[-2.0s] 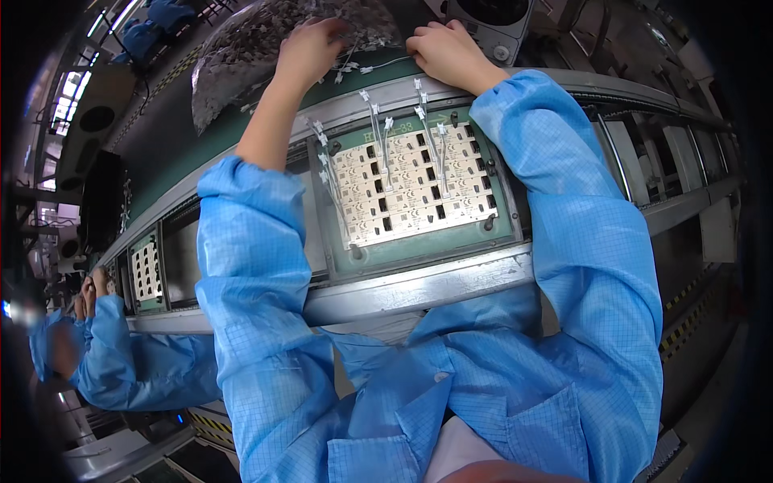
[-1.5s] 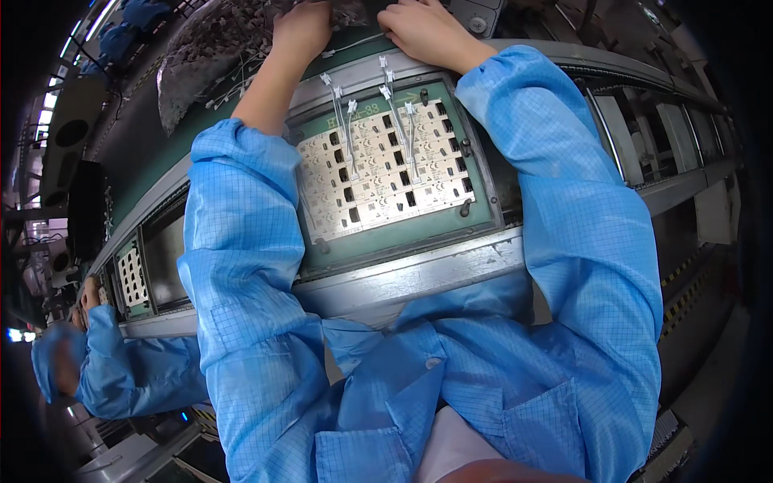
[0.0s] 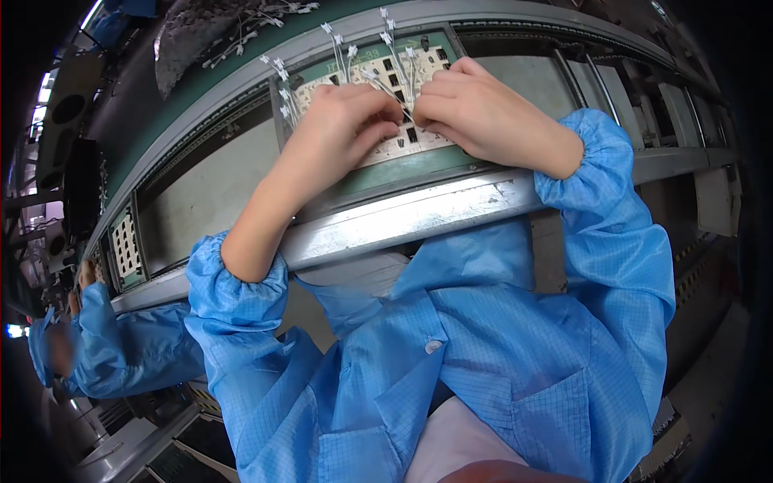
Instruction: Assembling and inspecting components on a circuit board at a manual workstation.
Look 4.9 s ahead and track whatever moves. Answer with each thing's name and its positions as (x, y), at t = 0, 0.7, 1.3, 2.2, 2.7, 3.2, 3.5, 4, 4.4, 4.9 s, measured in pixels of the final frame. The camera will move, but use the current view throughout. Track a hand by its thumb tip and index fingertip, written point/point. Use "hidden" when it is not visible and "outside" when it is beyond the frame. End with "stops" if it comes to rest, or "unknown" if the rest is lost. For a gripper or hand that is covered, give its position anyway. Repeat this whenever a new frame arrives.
white wire with connectors: (389, 94) (413, 83) (413, 92) hidden hidden (427, 107) (427, 107) (427, 107) hidden hidden
white wire with connectors: hidden hidden hidden hidden hidden hidden hidden hidden (357, 71) (365, 97)
left hand: (393, 130)/(391, 123) (362, 119)/(376, 104) (330, 90)/(329, 85) (349, 119)/(358, 105) (357, 116)/(356, 110) (348, 142)/(347, 135) (342, 141)/(341, 136) (364, 152)/(364, 143) (280, 76)/(285, 67) (272, 79)/(269, 78)
right hand: (432, 124)/(427, 122) (438, 132)/(438, 127) (443, 140)/(438, 134) outside outside outside outside outside (376, 80)/(373, 71) (400, 129)/(391, 121)

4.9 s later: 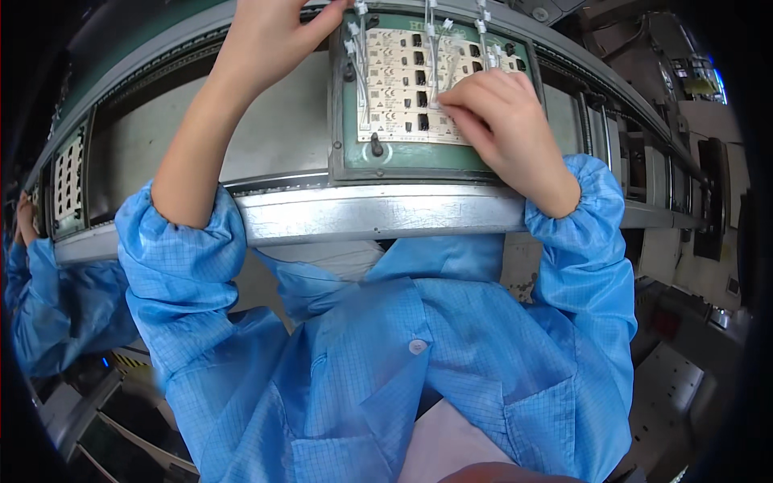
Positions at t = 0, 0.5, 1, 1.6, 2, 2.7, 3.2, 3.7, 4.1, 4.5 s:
white wire with connectors: (432, 66) (434, 85) (437, 86) (436, 82) (443, 90) stops
left hand: (340, 6)/(335, 3) (343, 11)/(340, 8) (351, 15)/(348, 11) (356, 13)/(352, 10) (402, 10)/outside (468, 28)/(473, 24) (465, 28)/(469, 23) (457, 26)/(463, 26) outside (430, 20)/(430, 0)
right hand: (452, 110)/(449, 99) (457, 131)/(450, 122) (456, 127)/(454, 119) (452, 137)/(446, 129) (465, 111)/(439, 98) (493, 27)/(482, 17) (504, 25)/(498, 16) (500, 38)/(493, 30) (510, 30)/(502, 27) (525, 51)/(511, 47)

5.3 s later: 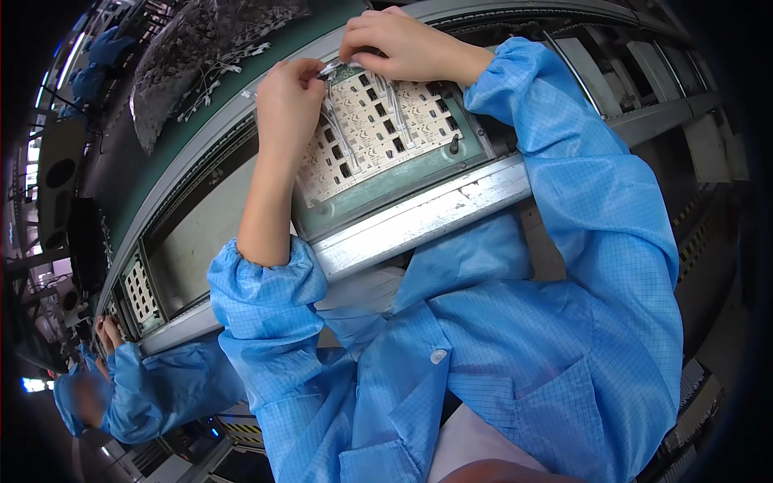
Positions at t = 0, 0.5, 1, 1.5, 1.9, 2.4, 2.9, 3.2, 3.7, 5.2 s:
left hand: (317, 78)/(321, 66) (309, 93)/(308, 83) (321, 87)/(325, 74) (317, 89)/(324, 76) (329, 78)/(338, 68) (260, 98)/(248, 98) (276, 99)/(284, 74) (268, 97)/(269, 81) (276, 93)/(269, 75) (293, 92)/(282, 90)
right hand: (359, 59)/(350, 57) (350, 87)/(335, 84) (362, 79)/(352, 72) (357, 77)/(348, 71) (366, 72)/(360, 68) (361, 63)/(348, 62) (333, 54)/(310, 48) (284, 75)/(256, 57) (270, 72)/(262, 68) (308, 75)/(308, 67)

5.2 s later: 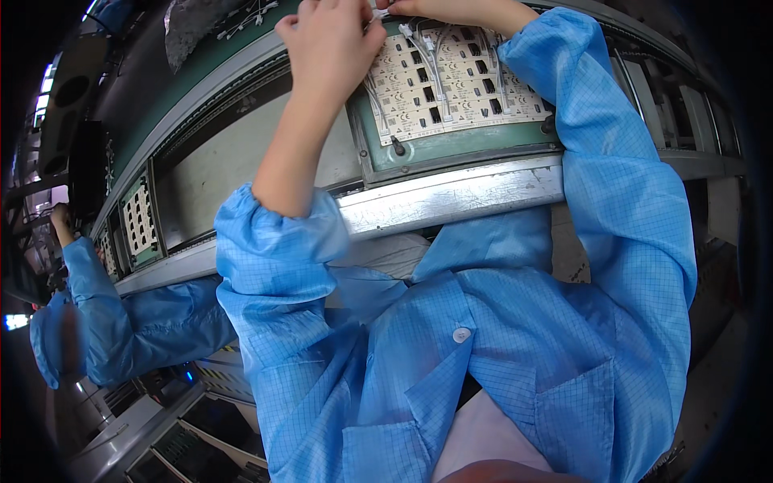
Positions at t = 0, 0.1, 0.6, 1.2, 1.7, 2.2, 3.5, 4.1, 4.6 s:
left hand: (373, 24)/(360, 19) (358, 21)/(348, 19) (345, 30)/(343, 18) (350, 24)/(359, 14) (353, 30)/(362, 6) (342, 37)/(349, 17) (311, 27)/(317, 15) (204, 222)/(196, 202) (140, 258)/(132, 255)
right hand: (389, 12)/(389, 5) (390, 14)/(389, 8) (401, 19)/(396, 16) (394, 9)/(386, 5) (395, 16)/(380, 19) (382, 12)/(348, 8) outside (558, 142)/(536, 129) (429, 209)/(395, 200)

